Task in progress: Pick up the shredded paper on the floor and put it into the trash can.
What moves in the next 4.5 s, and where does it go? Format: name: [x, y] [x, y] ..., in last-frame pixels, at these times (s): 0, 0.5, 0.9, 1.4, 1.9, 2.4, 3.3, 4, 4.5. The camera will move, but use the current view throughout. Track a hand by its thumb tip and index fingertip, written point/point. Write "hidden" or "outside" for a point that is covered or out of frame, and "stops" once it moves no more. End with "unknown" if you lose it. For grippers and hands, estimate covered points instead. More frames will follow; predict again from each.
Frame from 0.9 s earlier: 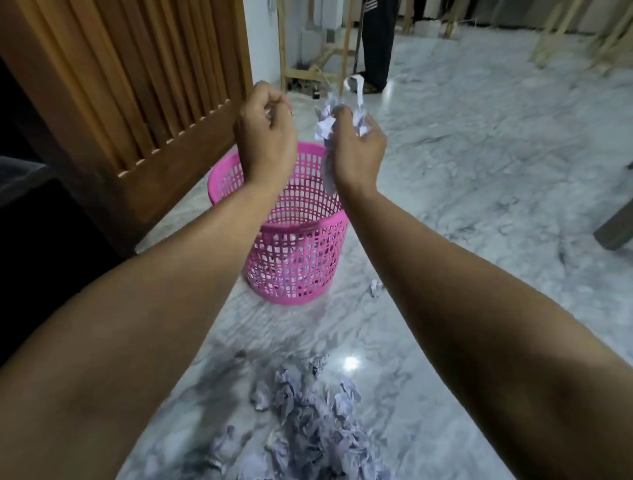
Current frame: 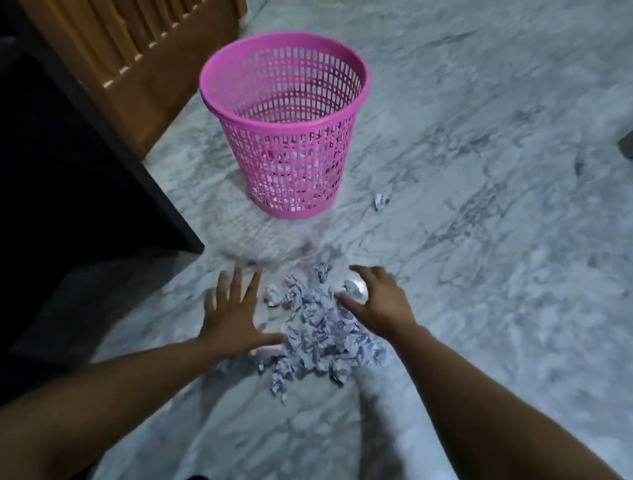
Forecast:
large bunch of crumpled paper: [316, 327] [311, 319] [322, 315] [333, 295] [329, 212] [296, 58] hidden hidden hidden
bunch of crumpled paper: [280, 376] [280, 376] [280, 376] [280, 376] [280, 376] [280, 376] [280, 376] [321, 341] [301, 301]
bunch of crumpled paper: hidden hidden hidden [351, 341] [351, 341] [351, 341] [351, 341] [339, 333] [341, 320]
left hand: [289, 333]/[254, 269] [314, 333]/[290, 291] [323, 325]/[312, 313] [322, 305]/[307, 301] [318, 219]/[317, 201] [296, 51]/[282, 43] [306, 392]/[282, 329] [317, 351]/[317, 335] [311, 317]/[293, 306]
right hand: [336, 296]/[351, 265] [325, 332]/[328, 301] [332, 325]/[334, 306] [355, 300]/[356, 299] [352, 208]/[361, 217] [306, 51]/[323, 43] [316, 391]/[343, 324] [334, 342]/[339, 335] [347, 324]/[347, 330]

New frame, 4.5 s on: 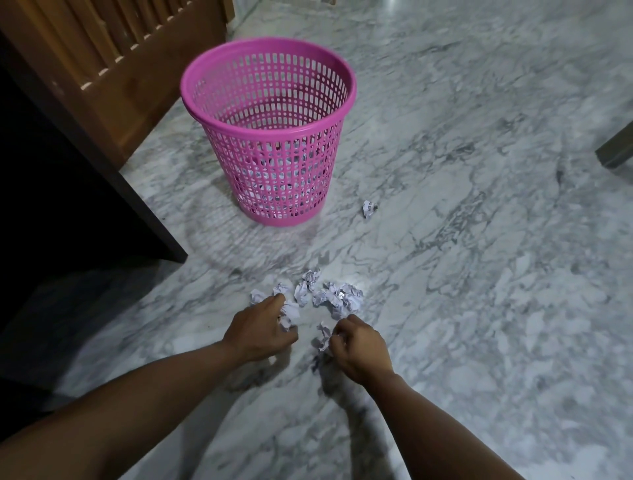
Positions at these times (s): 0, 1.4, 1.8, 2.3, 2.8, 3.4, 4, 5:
bunch of crumpled paper: [287, 313] [285, 248] [238, 0] hidden hidden hidden hidden hidden
bunch of crumpled paper: [326, 338] [329, 226] [310, 2] hidden hidden hidden hidden hidden
small crumpled paper scrap: [368, 209] [368, 209] [368, 209] [368, 209] [371, 221] [375, 238] [323, 302] [341, 283]
small wad of paper scraps: hidden [306, 279] [306, 279] [306, 279] [306, 279] [306, 290] [287, 298] [266, 323]
left hand: [297, 328]/[279, 317] [291, 260]/[283, 252] [255, 21]/[248, 16] [291, 77]/[290, 64] [313, 304]/[314, 271] [296, 295]/[310, 281] [282, 296]/[283, 296] [262, 307]/[248, 315]
right hand: [335, 334]/[336, 340] [329, 256]/[337, 244] [302, 32]/[314, 16] [357, 55]/[348, 48] [363, 228]/[356, 209] [375, 237]/[375, 225] [319, 303]/[329, 300] [335, 289]/[344, 290]

